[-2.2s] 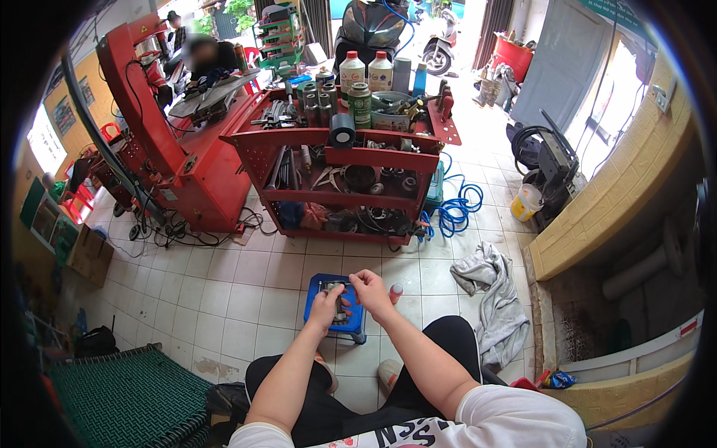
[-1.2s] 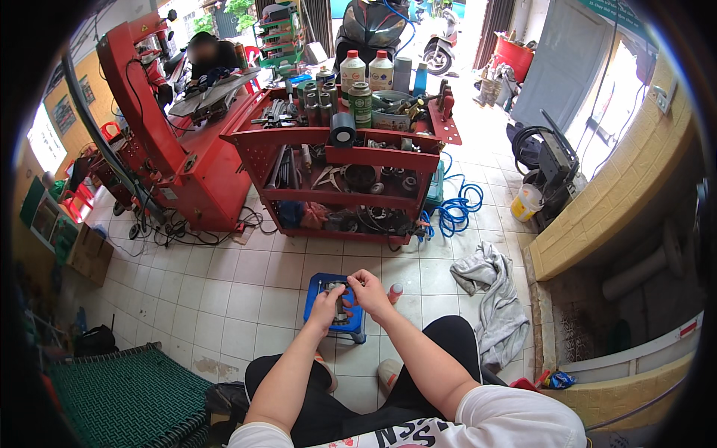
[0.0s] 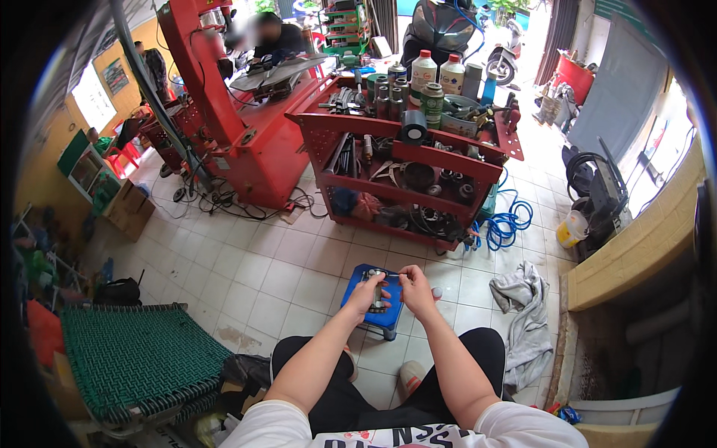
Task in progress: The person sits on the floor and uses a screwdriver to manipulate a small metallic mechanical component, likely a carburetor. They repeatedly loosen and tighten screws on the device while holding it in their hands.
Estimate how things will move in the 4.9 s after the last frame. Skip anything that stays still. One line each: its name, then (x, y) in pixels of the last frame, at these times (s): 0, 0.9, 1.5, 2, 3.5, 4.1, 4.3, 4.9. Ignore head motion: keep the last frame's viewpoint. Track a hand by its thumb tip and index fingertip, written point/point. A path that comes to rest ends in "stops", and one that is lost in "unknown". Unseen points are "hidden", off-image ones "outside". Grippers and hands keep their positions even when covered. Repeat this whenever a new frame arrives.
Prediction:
small metal mechanical component: (378, 292) (386, 300) (385, 298) (385, 298) (349, 268) (351, 271) (383, 281) (387, 297)
left hand: (383, 274)/(387, 284) (391, 284)/(402, 294) (389, 280)/(399, 292) (384, 277)/(397, 291) (335, 249)/(353, 252) (339, 251)/(356, 257) (381, 259)/(394, 272) (393, 279)/(401, 300)
right hand: (401, 274)/(400, 274) (401, 275)/(396, 280) (399, 272)/(398, 288) (400, 272)/(400, 286) (360, 291)/(365, 288) (367, 301)/(370, 301) (398, 264)/(396, 280) (401, 270)/(400, 290)

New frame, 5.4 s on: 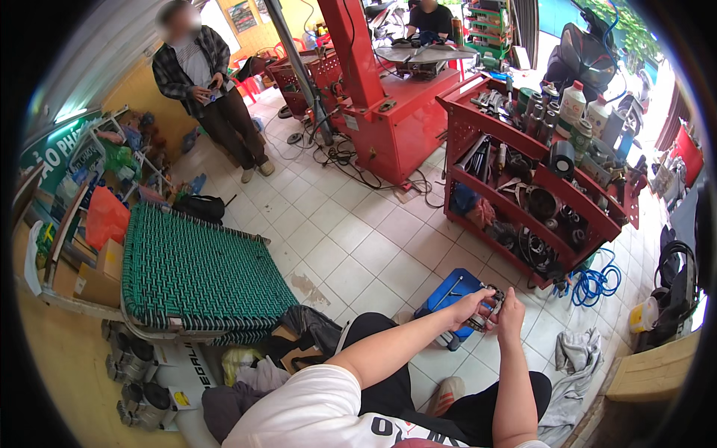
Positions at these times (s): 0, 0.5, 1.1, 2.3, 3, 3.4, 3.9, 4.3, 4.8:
right hand: (512, 289)/(501, 306) (513, 289)/(508, 302) (506, 290)/(500, 301) (507, 288)/(501, 297) (507, 289)/(503, 298) (504, 291)/(505, 291) (504, 290)/(500, 295) stops

